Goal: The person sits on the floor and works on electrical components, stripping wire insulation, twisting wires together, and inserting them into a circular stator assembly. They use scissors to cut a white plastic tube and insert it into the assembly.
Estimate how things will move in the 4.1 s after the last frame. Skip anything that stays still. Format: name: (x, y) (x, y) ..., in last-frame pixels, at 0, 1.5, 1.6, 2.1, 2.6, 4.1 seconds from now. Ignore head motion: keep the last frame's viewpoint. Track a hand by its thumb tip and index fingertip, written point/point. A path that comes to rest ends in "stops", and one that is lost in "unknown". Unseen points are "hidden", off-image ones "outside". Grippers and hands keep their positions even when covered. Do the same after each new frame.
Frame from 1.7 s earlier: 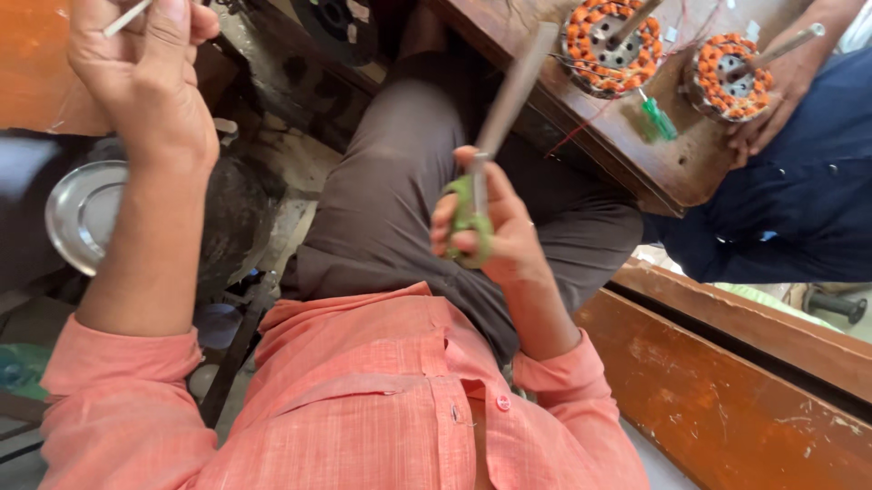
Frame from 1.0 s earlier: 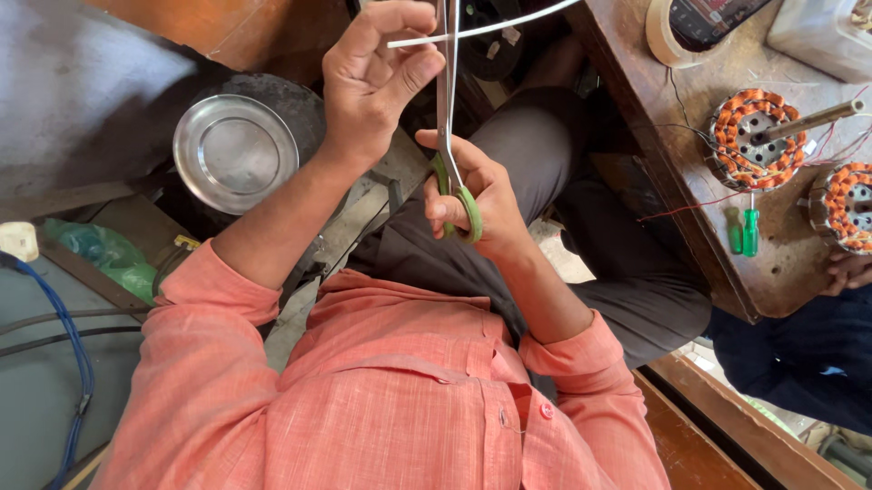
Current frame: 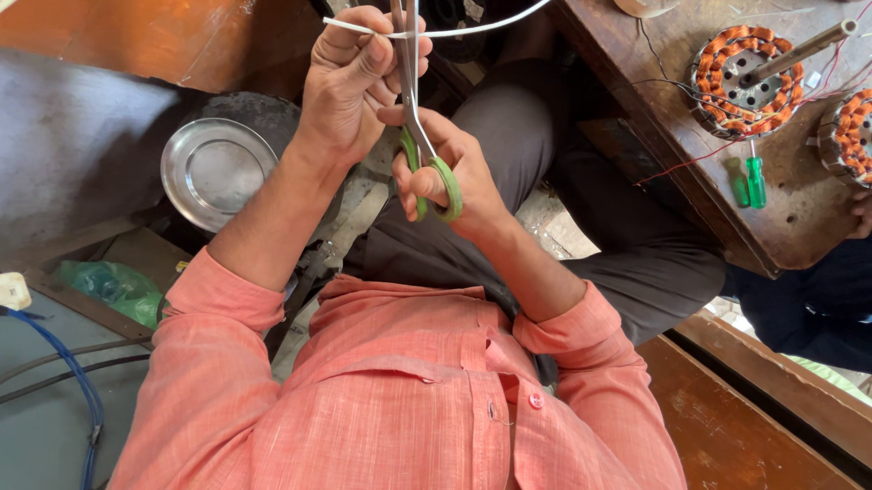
green-handled scissors: (414, 116) (470, 114) (468, 111) (470, 116) (512, 132) (539, 111)
long white plastic tube: (443, 33) (450, 46) (445, 45) (438, 43) hidden (470, 37)
left hand: (371, 44)/(385, 29) (411, 64)/(427, 52) (408, 61)/(422, 49) (408, 56)/(422, 50) unknown
right hand: (420, 182)/(385, 116) (446, 163)/(448, 112) (445, 162)/(447, 110) (444, 168)/(446, 113) (488, 168)/(492, 147) (503, 171)/(514, 104)

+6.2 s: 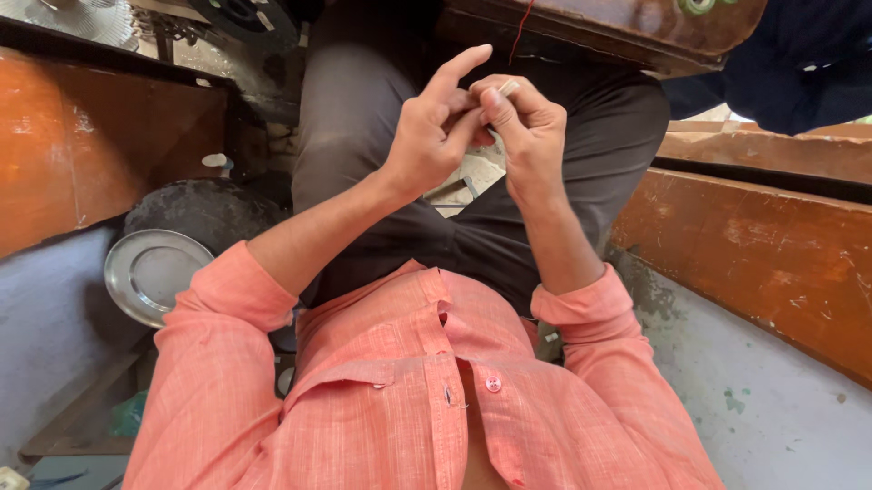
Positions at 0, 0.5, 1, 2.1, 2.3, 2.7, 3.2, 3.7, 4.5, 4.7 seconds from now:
bunch of short white sleeves: (505, 90) (525, 26) (534, 96) (678, 125) (676, 116) (669, 113) (657, 109) (656, 110) (630, 91) (632, 97)
right hand: (494, 92)/(483, 88) (522, 20)/(506, 19) (531, 86)/(519, 97) (687, 130)/(675, 104) (682, 116)/(667, 96) (672, 109)/(655, 97) (661, 103)/(647, 95) (661, 107)/(646, 96) (652, 112)/(642, 84) (658, 117)/(640, 88)

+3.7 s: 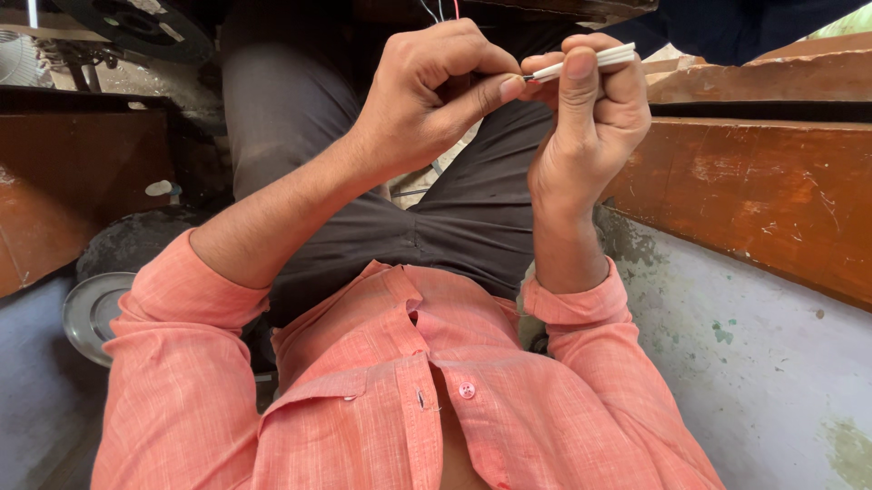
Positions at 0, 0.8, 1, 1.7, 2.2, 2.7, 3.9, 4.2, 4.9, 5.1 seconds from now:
bunch of short white sleeves: (583, 64) (555, 48) (557, 54) (555, 49) (549, 39) (549, 44) (558, 24) (556, 6) outside outside
red, blue and black lead wires: (443, 11) (430, 3) (436, 8) (433, 3) outside outside outside outside outside outside
left hand: (522, 85)/(517, 74) (510, 66)/(501, 56) (506, 70)/(500, 63) (506, 69)/(498, 64) (508, 63)/(504, 55) (510, 70)/(505, 66) (508, 57)/(488, 37) (502, 32)/(480, 19) (503, 19)/(496, 14) (499, 19)/(492, 11)
right hand: (586, 60)/(572, 51) (580, 67)/(567, 38) (586, 71)/(566, 42) (571, 49)/(563, 29) (564, 38)/(557, 30) (559, 45)/(549, 48) (545, 26)/(545, 12) (544, 5)/outside (549, 2)/outside (543, 6)/(546, 10)

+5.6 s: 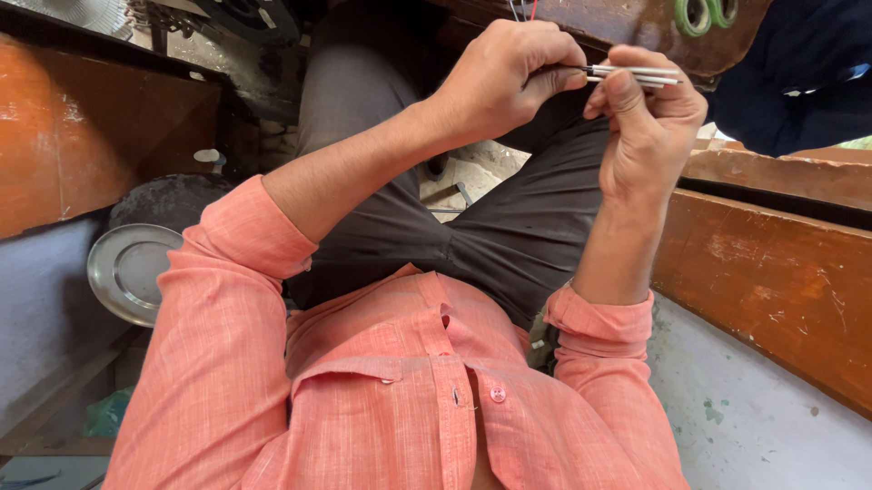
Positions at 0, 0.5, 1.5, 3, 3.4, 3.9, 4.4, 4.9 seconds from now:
bunch of short white sleeves: (635, 75) (633, 62) (618, 51) hidden hidden hidden hidden (530, 5)
red, blue and black lead wires: (525, 11) (523, 5) (573, 57) (590, 38) (587, 36) (585, 45) (587, 62) (550, 81)
left hand: (582, 77)/(574, 67) (579, 70)/(569, 63) (570, 62)/(562, 57) (586, 45)/(588, 37) (578, 50)/(582, 42) (571, 49)/(576, 44) (578, 69)/(582, 58) (574, 166)/(580, 150)
right hand: (614, 75)/(620, 51) (618, 60)/(618, 45) (599, 60)/(589, 58) (546, 62)/(552, 57) (550, 59)/(548, 50) (544, 61)/(545, 58) (558, 68)/(550, 63) (522, 29)/(539, 10)

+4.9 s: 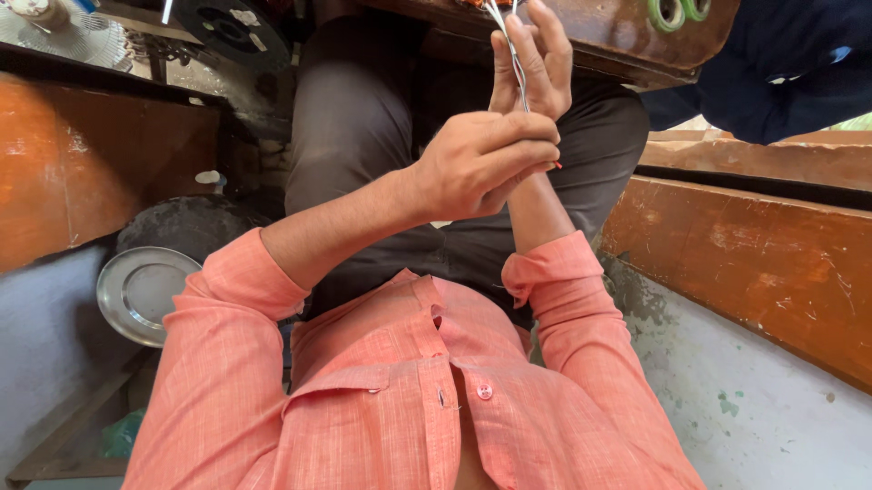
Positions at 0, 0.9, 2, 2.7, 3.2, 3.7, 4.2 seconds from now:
bunch of short white sleeves: (501, 16) (502, 17) (483, 11) (514, 34) (518, 33) (514, 30) (513, 26)
red, blue and black lead wires: (523, 88) (499, 111) (448, 35) (511, 72) (524, 75) (521, 77) (523, 70)
left hand: (551, 168)/(554, 153) (510, 176)/(513, 157) (430, 71)/(446, 46) (500, 153)/(507, 121) (524, 51)/(526, 73) (538, 42)/(513, 70) (531, 36)/(514, 61)
right hand: (496, 39)/(510, 21) (494, 40)/(503, 45) outside (518, 66)/(501, 72) (521, 83)/(543, 68) (525, 86)/(547, 75) (529, 85)/(548, 78)

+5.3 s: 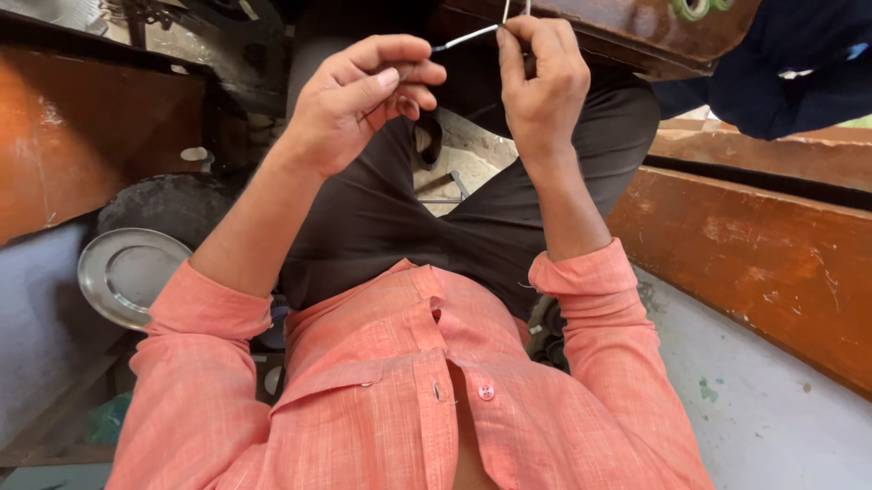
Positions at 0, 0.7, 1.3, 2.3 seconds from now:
bunch of short white sleeves: (480, 31) (502, 52) (508, 36) (511, 35)
red, blue and black lead wires: (437, 49) (490, 101) (510, 95) (517, 90)
left hand: (393, 72)/(419, 47) (473, 150)/(470, 131) (517, 64)/(508, 82) (494, 12)/(488, 44)
right hand: (504, 31)/(512, 27) (528, 61)/(489, 77) (510, 112)/(490, 129) (539, 104)/(519, 116)

